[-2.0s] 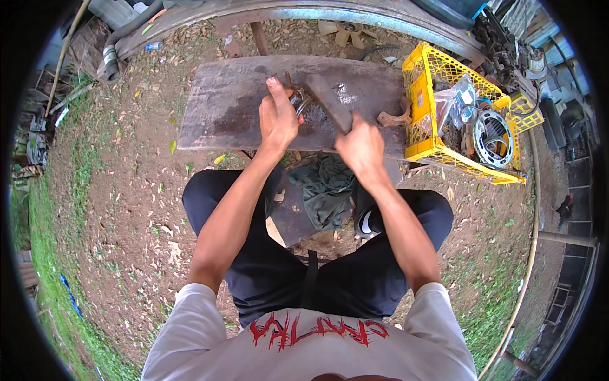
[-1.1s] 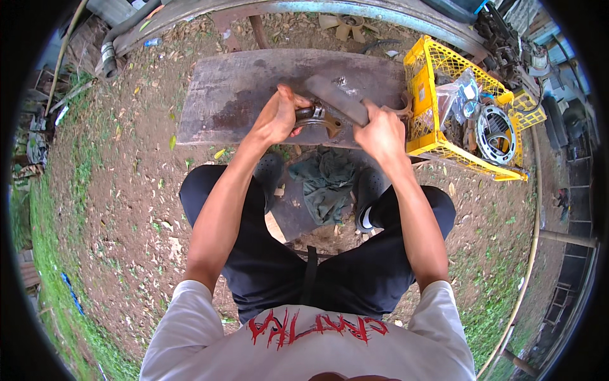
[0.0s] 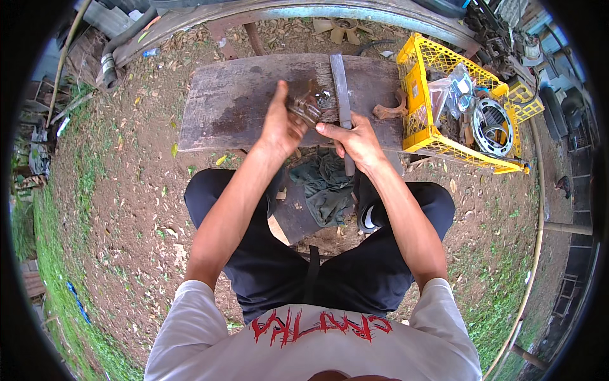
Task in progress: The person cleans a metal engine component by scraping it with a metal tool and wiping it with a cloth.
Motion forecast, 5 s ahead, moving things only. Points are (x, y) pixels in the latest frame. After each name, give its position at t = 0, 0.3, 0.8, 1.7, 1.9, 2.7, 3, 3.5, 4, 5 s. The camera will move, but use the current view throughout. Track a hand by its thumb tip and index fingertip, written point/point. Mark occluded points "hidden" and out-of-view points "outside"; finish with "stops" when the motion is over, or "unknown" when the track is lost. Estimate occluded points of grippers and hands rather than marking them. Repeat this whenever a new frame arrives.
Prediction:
wooden-handled wire brush: (344, 103) (323, 109) (339, 106) (328, 103) (331, 105) (358, 101) (354, 102) (364, 95) (341, 106) (323, 105)
curved metal bearing cap: (305, 110) (299, 123) (305, 130) (311, 133) (312, 133) (306, 116) (307, 118) (316, 104) (300, 106) (293, 103)
left hand: (272, 84)/(298, 88) (285, 100)/(303, 104) (288, 108)/(299, 107) (297, 109)/(309, 108) (298, 110)/(310, 107) (286, 96)/(306, 110) (293, 94)/(313, 116) (292, 87)/(307, 99) (273, 74)/(305, 97) (253, 83)/(294, 89)
right hand: (318, 128)/(323, 125) (308, 139)/(313, 132) (354, 120)/(355, 107) (345, 118)/(345, 103) (349, 114)/(345, 98) (338, 120)/(334, 118) (332, 122)/(337, 122) (343, 117)/(351, 119) (363, 119)/(357, 101) (344, 127)/(349, 105)

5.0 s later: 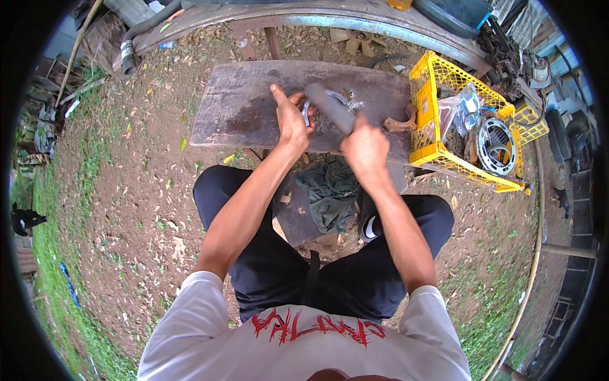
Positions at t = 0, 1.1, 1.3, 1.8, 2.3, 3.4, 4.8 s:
wooden-handled wire brush: (337, 113) (351, 104) (350, 101) (342, 109) (344, 108) (374, 99) (339, 110)
curved metal bearing cap: (308, 109) (315, 98) (318, 98) (313, 100) (317, 103) (328, 115) (310, 102)
left hand: (272, 85)/(310, 95) (271, 87)/(310, 95) (274, 85)/(312, 94) (274, 82)/(308, 92) (282, 80)/(317, 93) (325, 101)/(334, 128) (297, 92)/(316, 105)
right hand: (355, 136)/(361, 115) (358, 128)/(362, 112) (360, 122)/(365, 111) (354, 131)/(360, 117) (356, 130)/(364, 110) (350, 111)/(357, 115) (353, 133)/(359, 121)

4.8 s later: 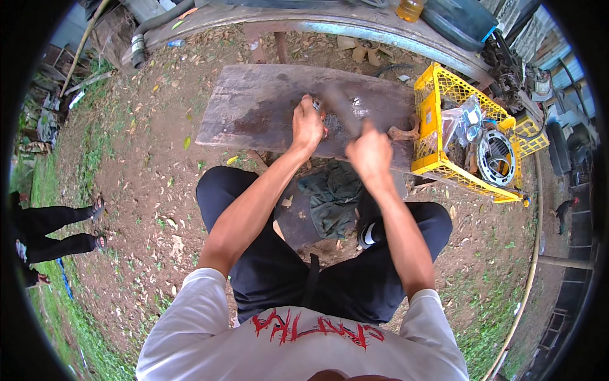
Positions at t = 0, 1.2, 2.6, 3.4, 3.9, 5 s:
wooden-handled wire brush: (345, 116) (364, 115) (364, 108) (369, 115) (392, 103) (387, 107)
curved metal bearing cap: (318, 107) (333, 102) (334, 107) (339, 106) (326, 105) (347, 110)
left hand: (306, 96)/(324, 110) (325, 98)/(325, 103) (321, 104)/(321, 103) (325, 105)/(323, 105) (319, 90)/(325, 107) (342, 115)/(345, 120)
right hand: (359, 139)/(365, 128) (368, 140)/(379, 127) (368, 130)/(378, 114) (375, 131)/(384, 117) (378, 119)/(386, 118) (359, 115)/(362, 115)

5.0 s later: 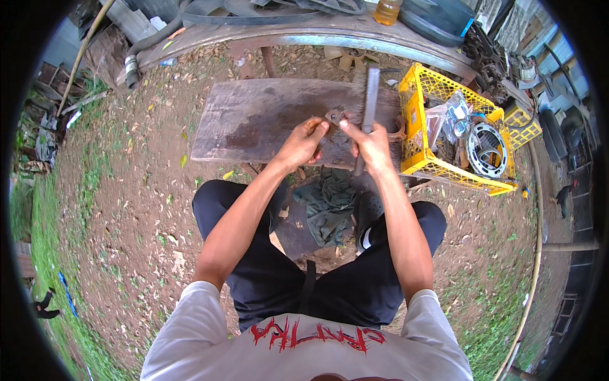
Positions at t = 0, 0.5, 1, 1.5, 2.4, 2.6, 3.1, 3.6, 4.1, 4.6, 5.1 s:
wooden-handled wire brush: (369, 112) (342, 122) (343, 118) (344, 115) (331, 113) (339, 108) (352, 109) (357, 115) (349, 129) (347, 128) (381, 110)
curved metal bearing cap: (331, 119) (310, 121) (309, 118) (311, 117) (289, 106) (292, 97) (301, 103) (321, 124) (319, 146) (319, 146) (316, 129)
left hand: (327, 124)/(330, 129) (315, 118)/(313, 122) (313, 115)/(310, 117) (313, 116)/(312, 117) (295, 104)/(292, 105) (292, 106)/(289, 105) (300, 110)/(297, 107) (315, 118)/(326, 124) (320, 129)/(332, 141) (318, 126)/(331, 141) (307, 114)/(326, 123)
right hand: (342, 122)/(346, 123) (362, 133)/(367, 119) (357, 137)/(361, 123) (365, 129)/(368, 114) (356, 127)/(360, 112) (353, 124)/(357, 111) (359, 125)/(361, 109) (359, 127)/(360, 111) (367, 133)/(366, 114) (367, 137)/(365, 118) (379, 130)/(387, 113)

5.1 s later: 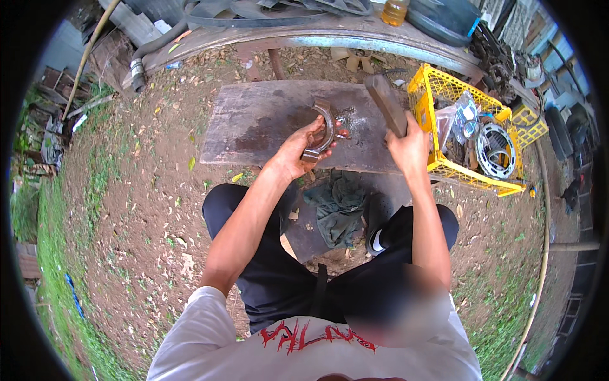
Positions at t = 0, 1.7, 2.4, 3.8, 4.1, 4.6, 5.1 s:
wooden-handled wire brush: (392, 111) (371, 120) (351, 122) (351, 128) (365, 121) (368, 118) (347, 130)
curved metal bearing cap: (327, 130) (320, 110) (313, 109) (311, 122) (314, 118) (306, 115) (307, 114)
left hand: (318, 115)/(337, 125) (301, 112)/(314, 126) (291, 110)/(305, 128) (288, 111)/(282, 128) (288, 111)/(282, 128) (279, 108)/(277, 123) (289, 107)/(290, 125)
right hand: (390, 132)/(398, 114) (360, 142)/(367, 127) (357, 144)/(363, 130) (370, 147)/(377, 127) (368, 145)/(375, 125) (373, 142)/(379, 126) (354, 149)/(358, 138)

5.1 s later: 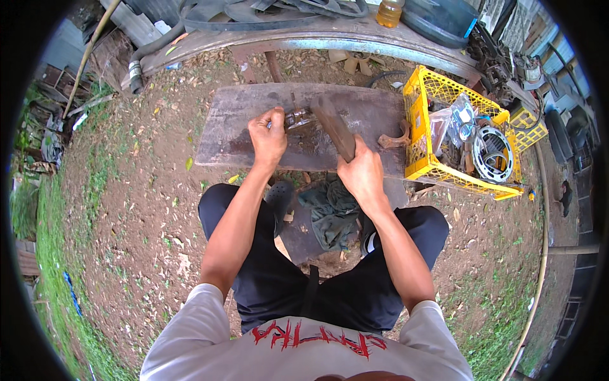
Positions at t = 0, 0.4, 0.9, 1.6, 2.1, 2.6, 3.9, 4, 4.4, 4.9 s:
wooden-handled wire brush: (339, 133) (334, 129) (340, 124) (341, 132) (344, 129) (342, 129) (340, 125) (343, 122) (354, 134) (353, 130)
curved metal bearing cap: (298, 117) (299, 115) (305, 116) (309, 123) (313, 123) (315, 124) (312, 122) (309, 121) (311, 124) (306, 122)
left hand: (281, 110)/(282, 128) (278, 106)/(278, 122) (287, 108)/(282, 122) (293, 113)/(288, 129) (294, 115)/(289, 131) (298, 117)/(292, 131) (293, 114)/(288, 129) (291, 112)/(286, 128) (292, 112)/(294, 127) (284, 111)/(280, 128)
right hand: (345, 153)/(350, 141) (335, 155)/(338, 144) (342, 149)/(347, 141) (341, 154)/(346, 144) (343, 153)/(349, 144) (343, 155)/(351, 148) (343, 151)/(351, 144) (350, 147)/(359, 139) (357, 152)/(366, 134) (358, 151)/(368, 134)

